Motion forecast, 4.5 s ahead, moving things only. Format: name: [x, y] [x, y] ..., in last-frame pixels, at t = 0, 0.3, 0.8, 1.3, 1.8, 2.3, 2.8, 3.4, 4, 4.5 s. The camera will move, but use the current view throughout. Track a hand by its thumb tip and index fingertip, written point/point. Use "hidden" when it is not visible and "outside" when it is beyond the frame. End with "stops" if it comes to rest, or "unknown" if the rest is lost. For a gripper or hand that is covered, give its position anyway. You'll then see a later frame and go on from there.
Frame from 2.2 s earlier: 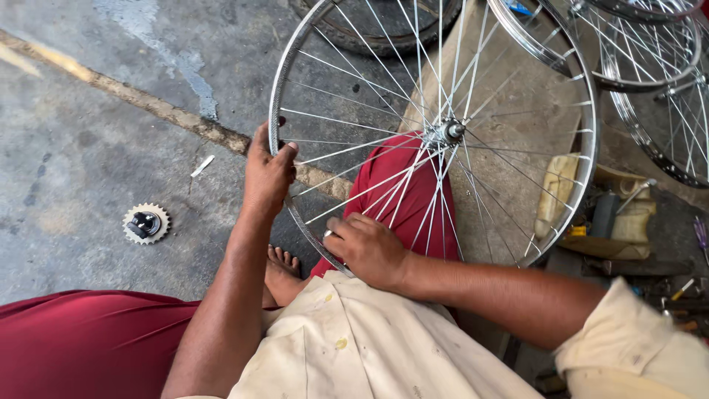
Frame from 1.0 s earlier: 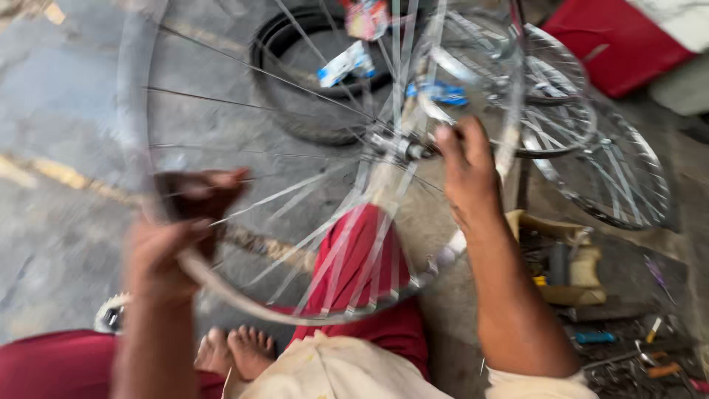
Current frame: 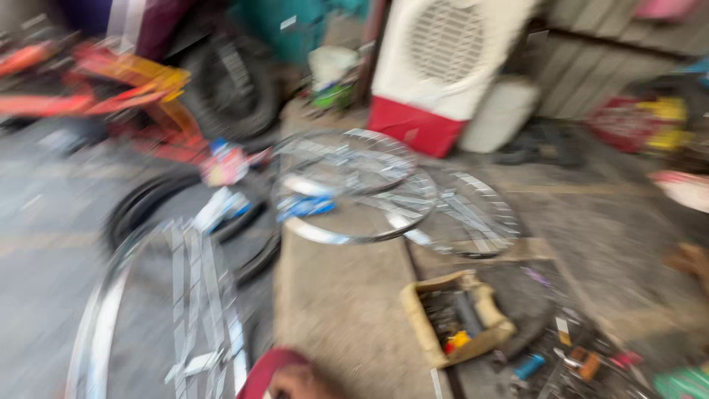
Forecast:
chrome spoked bicycle wheel: [158, 362] [168, 393] outside [121, 396] outside outside outside outside outside outside
small round metal spoke key: hidden outside [146, 377] outside outside outside outside hidden hidden outside
right hand: outside/[276, 390] outside outside/[146, 378] outside outside outside outside outside outside outside

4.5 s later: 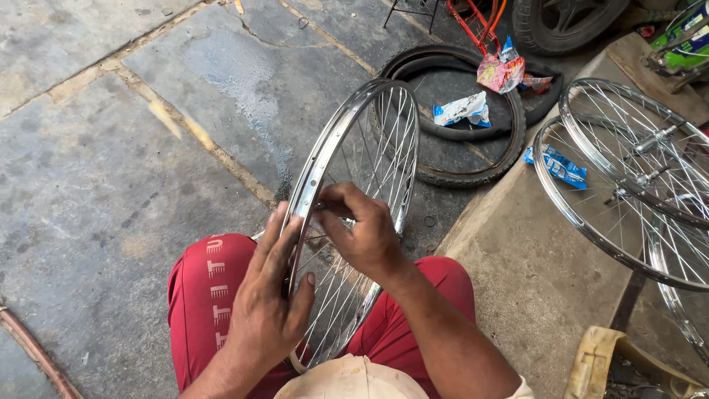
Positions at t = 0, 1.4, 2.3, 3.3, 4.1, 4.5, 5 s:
chrome spoked bicycle wheel: [357, 222] [337, 244] [349, 247] [351, 236] [349, 234] [345, 237] [345, 222]
small round metal spoke key: [319, 207] hidden hidden hidden [304, 247] [300, 214] [293, 215]
left hand: [305, 277]/[295, 217] [300, 253]/[302, 185] [298, 304]/[296, 242] [283, 282]/[290, 213] [287, 304]/[283, 244] [277, 273]/[282, 206] [267, 269]/[268, 209]
right hand: [316, 210]/[321, 197] [318, 197]/[329, 198] [321, 226]/[333, 219] [296, 214]/[315, 209] [310, 245]/[306, 236] [306, 227]/[285, 216] [278, 219]/[304, 207]

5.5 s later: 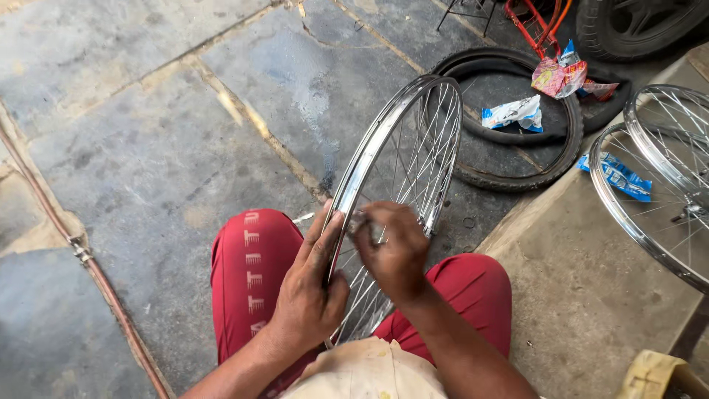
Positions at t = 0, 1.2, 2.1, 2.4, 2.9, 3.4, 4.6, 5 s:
chrome spoked bicycle wheel: [394, 213] [378, 216] [379, 229] [381, 228] [378, 227] [382, 218] [394, 208] [394, 210]
small round metal spoke key: [359, 219] hidden [367, 183] [371, 185] [379, 187] [388, 190] hidden [352, 207]
left hand: [330, 278]/[334, 215] [336, 256]/[343, 188] [341, 243]/[352, 173] [336, 240]/[346, 173] [333, 241]/[341, 171] [325, 264]/[325, 210] [323, 260]/[337, 190] [329, 276]/[329, 218]
right hand: [365, 212]/[371, 203] [353, 199]/[366, 193] [365, 187]/[369, 178] [357, 183]/[368, 187] [352, 193]/[351, 180] [366, 206]/[380, 198] [334, 201]/[352, 187] [352, 200]/[360, 187]

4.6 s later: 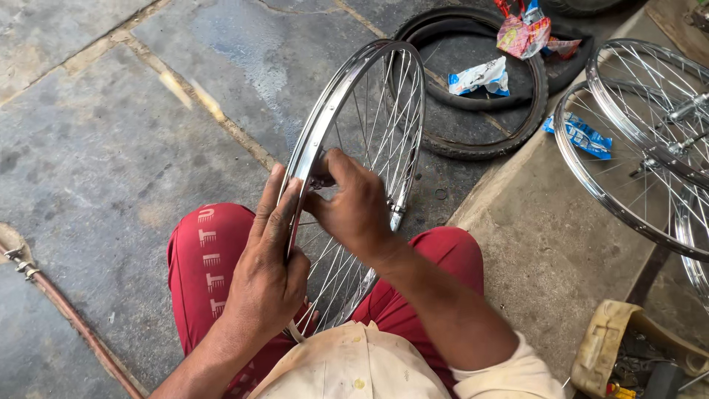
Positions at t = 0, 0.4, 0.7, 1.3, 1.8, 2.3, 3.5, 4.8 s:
small round metal spoke key: hidden [313, 195] [317, 218] [314, 187] [319, 179] [312, 203] [333, 203] [311, 193]
left hand: [286, 256]/[292, 180] [295, 272]/[286, 212] [291, 278]/[289, 218] [286, 252]/[294, 176] [295, 274]/[281, 215] [291, 260]/[296, 187] [290, 271]/[268, 213] [285, 256]/[290, 186]
right hand: [292, 190]/[311, 174] [313, 188]/[319, 173] [326, 217]/[328, 204] [303, 197]/[319, 181] [324, 190]/[331, 181] [311, 192]/[302, 183] [318, 220]/[325, 209] [296, 197]/[309, 184]

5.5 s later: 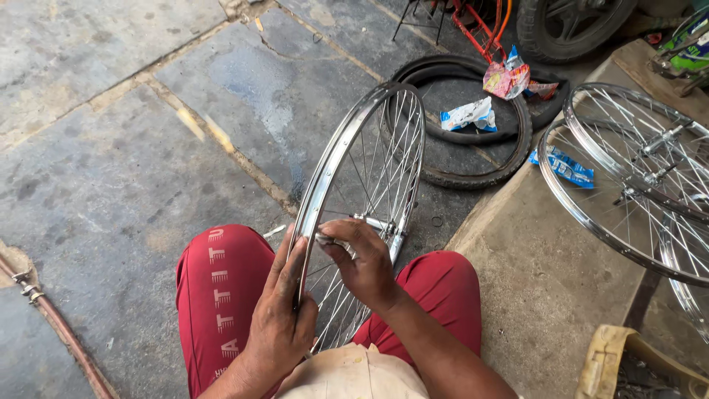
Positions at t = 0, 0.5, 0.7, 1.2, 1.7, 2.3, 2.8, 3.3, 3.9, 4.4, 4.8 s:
small round metal spoke key: [325, 238] hidden hidden hidden hidden [321, 213] [316, 236] hidden hidden hidden hidden
left hand: [301, 296]/[299, 238] [302, 274]/[311, 204] [300, 275]/[307, 205] [308, 294]/[305, 234] [309, 282]/[311, 211] [298, 272]/[300, 204] [296, 292]/[294, 233] [301, 275]/[307, 203] [296, 276]/[302, 206] [291, 276]/[296, 204] [295, 277]/[302, 207]
right hand: [327, 241]/[326, 228] [327, 225]/[319, 208] [311, 217]/[325, 207] [340, 205]/[347, 199] [333, 212]/[322, 213] [319, 218]/[328, 214] [322, 238]/[317, 224] [325, 213]/[318, 201] [319, 215]/[311, 202] [317, 208]/[308, 198] [312, 206]/[299, 200]

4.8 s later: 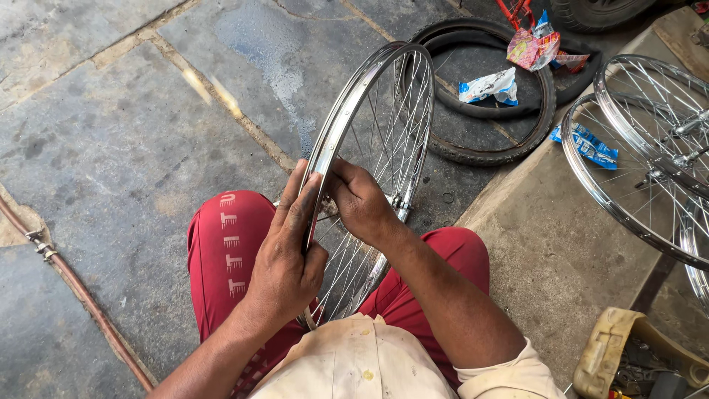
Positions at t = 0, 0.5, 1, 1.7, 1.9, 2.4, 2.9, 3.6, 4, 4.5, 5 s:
small round metal spoke key: hidden [330, 196] [329, 204] [328, 215] [332, 211] [342, 201] [352, 191] [341, 184] [334, 180] [333, 217] [336, 207]
left hand: [304, 247]/[314, 175] [302, 246]/[309, 176] [302, 246]/[311, 176] [309, 264]/[311, 200] [313, 246]/[324, 173] [305, 239]/[315, 165] [315, 265]/[304, 208] [318, 235]/[329, 162] [310, 239]/[317, 169] [314, 263]/[314, 199] [317, 247]/[335, 173]
right hand: [323, 175]/[310, 168] [312, 188]/[325, 183] [315, 198]/[319, 190] [334, 205]/[327, 196] [335, 184]/[323, 175] [323, 184]/[337, 175] [349, 190]/[353, 178] [336, 188]/[341, 167] [326, 183]/[339, 172] [336, 205]/[328, 197] [335, 184]/[349, 177]

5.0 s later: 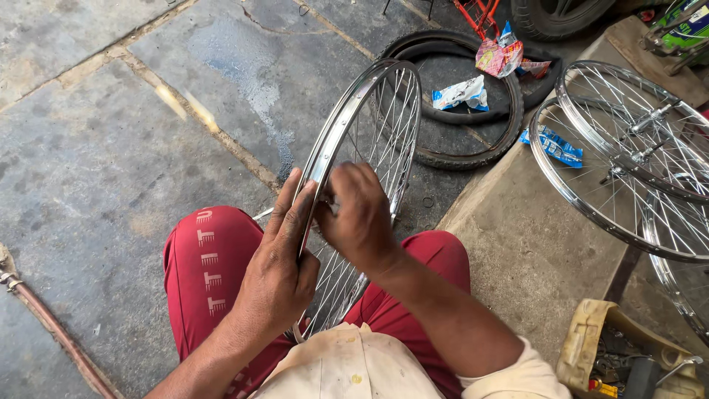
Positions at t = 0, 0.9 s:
small round metal spoke key: [316, 218] [320, 201]

